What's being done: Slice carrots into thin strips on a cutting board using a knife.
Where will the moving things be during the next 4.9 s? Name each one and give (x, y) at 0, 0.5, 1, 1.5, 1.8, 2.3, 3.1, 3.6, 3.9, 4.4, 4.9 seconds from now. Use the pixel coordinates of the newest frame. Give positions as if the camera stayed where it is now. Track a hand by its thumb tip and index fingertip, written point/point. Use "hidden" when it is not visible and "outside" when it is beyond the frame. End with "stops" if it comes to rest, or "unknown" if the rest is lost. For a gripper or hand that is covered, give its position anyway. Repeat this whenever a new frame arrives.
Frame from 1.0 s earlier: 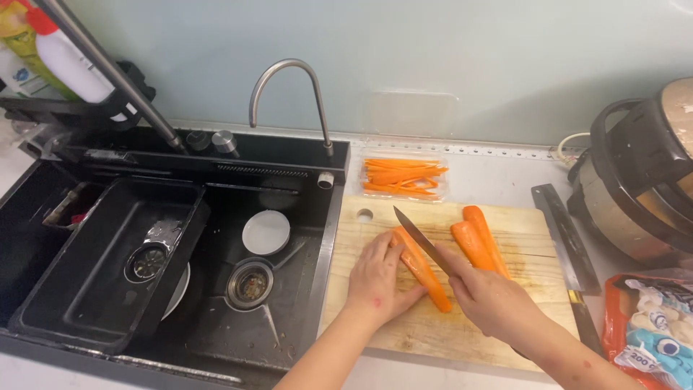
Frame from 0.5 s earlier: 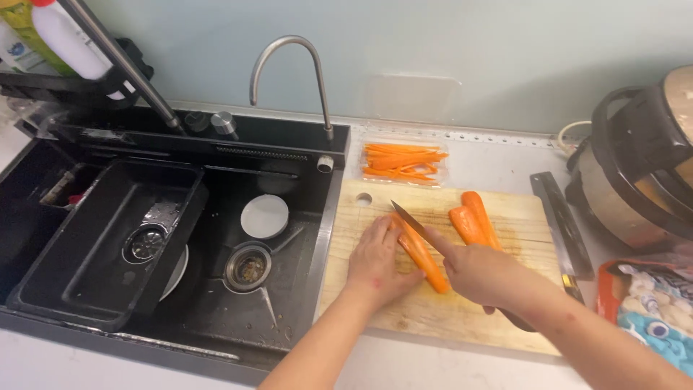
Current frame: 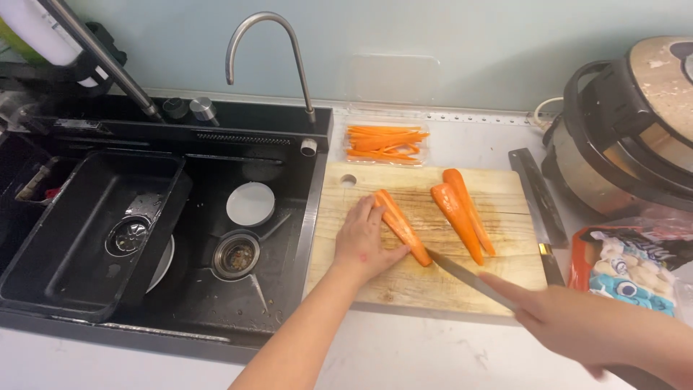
kitchen knife with dark handle: (504, 297) (426, 227) (417, 221) (487, 282) (512, 299) (414, 221) (489, 286) (455, 240) (418, 226) (414, 225) (480, 284)
right hand: (526, 311)/(483, 274) (431, 241)/(414, 209) (423, 231)/(407, 200) (500, 290)/(466, 257) (531, 305)/(492, 274) (422, 234)/(405, 203) (500, 290)/(465, 259) (462, 255)/(443, 223) (423, 236)/(409, 207) (420, 234)/(402, 204) (492, 291)/(456, 257)

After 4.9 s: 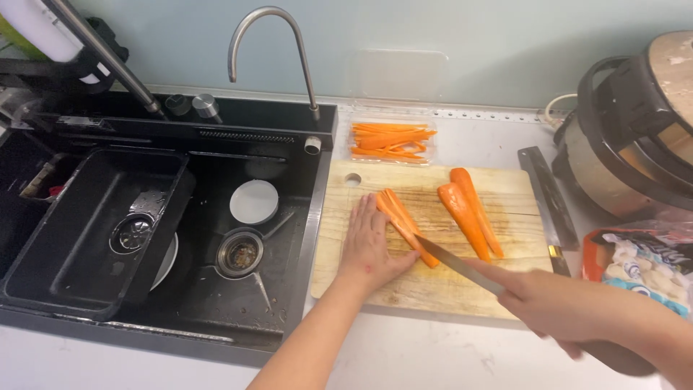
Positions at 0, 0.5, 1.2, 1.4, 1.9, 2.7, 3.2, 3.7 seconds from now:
kitchen knife with dark handle: (494, 286) (472, 249) (420, 224) (442, 244) (520, 310) (422, 230) (439, 249) (517, 314)
left hand: (416, 255)/(386, 213) (417, 257)/(386, 210) (412, 256)/(383, 207) (413, 255)/(386, 211) (414, 254)/(385, 216) (379, 211)/(373, 216) stops
right hand: (506, 294)/(468, 257) (487, 266)/(463, 229) (427, 232)/(408, 201) (449, 251)/(428, 220) (550, 327)/(510, 293) (429, 238)/(412, 211) (453, 257)/(424, 222) (547, 332)/(504, 294)

